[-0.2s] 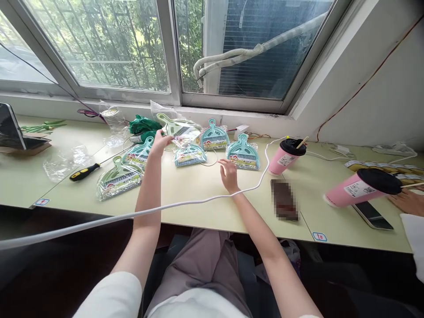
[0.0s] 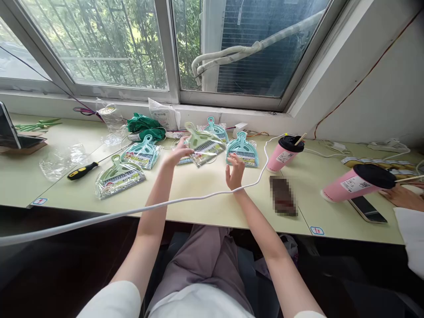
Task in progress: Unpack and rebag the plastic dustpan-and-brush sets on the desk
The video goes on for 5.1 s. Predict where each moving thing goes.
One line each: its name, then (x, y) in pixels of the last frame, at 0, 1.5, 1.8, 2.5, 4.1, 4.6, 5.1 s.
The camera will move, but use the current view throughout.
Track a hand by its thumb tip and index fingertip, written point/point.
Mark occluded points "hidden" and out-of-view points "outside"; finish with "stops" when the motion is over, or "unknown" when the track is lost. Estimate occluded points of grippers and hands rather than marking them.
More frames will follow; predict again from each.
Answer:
green plastic dustpan: (202, 146) hidden (208, 154) (213, 153) (216, 157) (215, 157) (218, 154)
green hand brush with grey bristles: (203, 147) hidden (208, 155) (214, 154) (217, 157) (216, 158) (219, 155)
colourful printed label card: (207, 150) hidden (211, 161) (218, 161) (223, 163) (223, 163) (226, 160)
clear plastic bag: (202, 146) hidden (208, 154) (213, 153) (210, 153) (190, 149) (167, 144)
right hand: (226, 165)/(223, 158) (214, 175)/(212, 178) (215, 170)/(212, 168) (222, 163)/(225, 166) (225, 162)/(230, 170) stops

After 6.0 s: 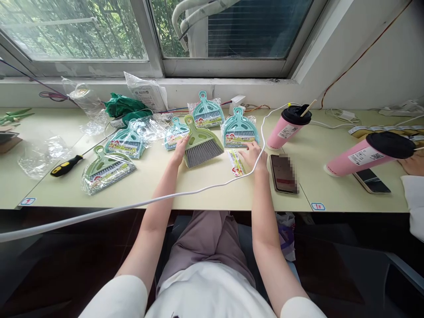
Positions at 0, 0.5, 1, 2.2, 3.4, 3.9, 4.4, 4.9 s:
green plastic dustpan: (213, 149) (213, 156) (193, 158) (208, 155) (213, 157) (213, 155) (199, 146) (198, 138)
green hand brush with grey bristles: (213, 150) (213, 157) (239, 157) (208, 155) (213, 158) (213, 156) (201, 147) (200, 139)
colourful printed label card: (237, 163) (247, 168) (247, 168) (247, 168) (247, 168) (248, 177) (250, 184) (232, 185)
right hand: (241, 149)/(242, 145) (218, 147)/(219, 151) (244, 140)/(239, 148) (219, 147)/(220, 146) (220, 146)/(220, 145) (231, 142)/(230, 144) (242, 174)/(242, 166) (231, 174)/(236, 167)

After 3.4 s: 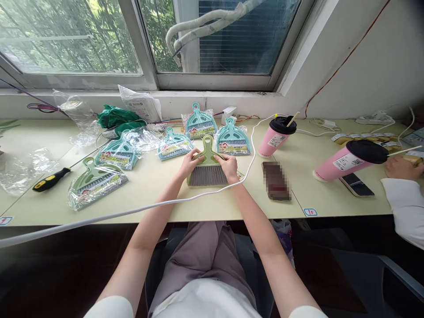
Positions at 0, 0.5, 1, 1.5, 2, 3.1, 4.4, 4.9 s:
green plastic dustpan: (207, 166) (208, 164) (194, 156) (192, 148) (192, 145) (200, 149) (204, 148) (203, 152)
green hand brush with grey bristles: (207, 167) (208, 165) (195, 157) (194, 148) (193, 145) (200, 149) (204, 148) (204, 152)
colourful printed label card: (240, 176) (242, 185) (244, 193) (226, 194) (200, 156) (201, 163) (209, 163) (208, 164)
clear plastic bag: (144, 140) (144, 140) (144, 140) (144, 140) (144, 140) (144, 140) (170, 146) (163, 145)
left hand: (206, 156)/(201, 157) (200, 155)/(195, 155) (187, 153)/(185, 150) (188, 152)/(183, 147) (188, 151)/(182, 146) (174, 143)/(172, 142) (189, 161)/(189, 154) (172, 160)/(180, 153)
right hand: (214, 155)/(214, 154) (225, 151)/(224, 152) (237, 182)/(236, 174) (226, 183)/(231, 175) (207, 148)/(212, 152) (206, 152)/(210, 151) (210, 152)/(214, 152) (210, 155)/(213, 154)

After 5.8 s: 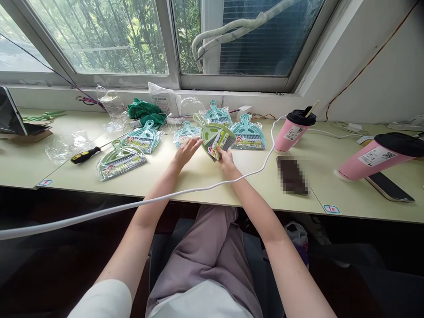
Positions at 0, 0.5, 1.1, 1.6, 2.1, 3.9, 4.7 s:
green plastic dustpan: (217, 139) (220, 131) (217, 142) (215, 142) hidden (218, 126) (225, 126)
green hand brush with grey bristles: (217, 140) (221, 132) (217, 142) (216, 142) hidden (219, 127) (226, 127)
colourful printed label card: (219, 144) (225, 138) (222, 145) (220, 145) hidden (223, 136) (230, 135)
clear plastic bag: (192, 117) (187, 105) (174, 131) (181, 132) (177, 134) (214, 95) (225, 105)
left hand: (195, 145)/(202, 141) (193, 143)/(199, 139) (181, 144)/(188, 142) (184, 151)/(193, 144) (180, 148)/(185, 139) (209, 137)/(211, 131) (186, 126)/(187, 111)

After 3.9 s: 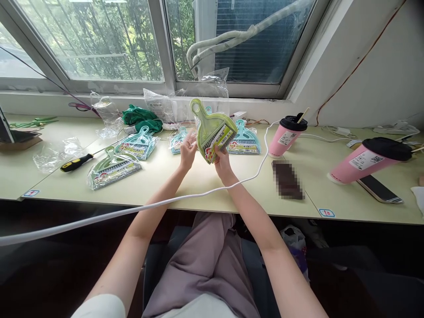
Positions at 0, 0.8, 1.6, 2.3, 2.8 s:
green plastic dustpan: (214, 133) (221, 133) (232, 136) (226, 132) (223, 129)
green hand brush with grey bristles: (215, 134) (222, 134) (233, 138) (226, 133) (224, 131)
colourful printed label card: (219, 142) (226, 141) (236, 142) (227, 141) (224, 139)
clear plastic bag: (209, 104) (219, 114) (230, 129) (223, 125) (221, 123)
left hand: (205, 143)/(207, 138) (182, 134)/(183, 118) (218, 150)/(219, 155) (218, 149)/(207, 130) (211, 143)/(204, 133)
right hand: (214, 145)/(215, 142) (219, 144)/(222, 141) (230, 144)/(230, 143) (223, 145)/(224, 141) (226, 142)/(225, 138)

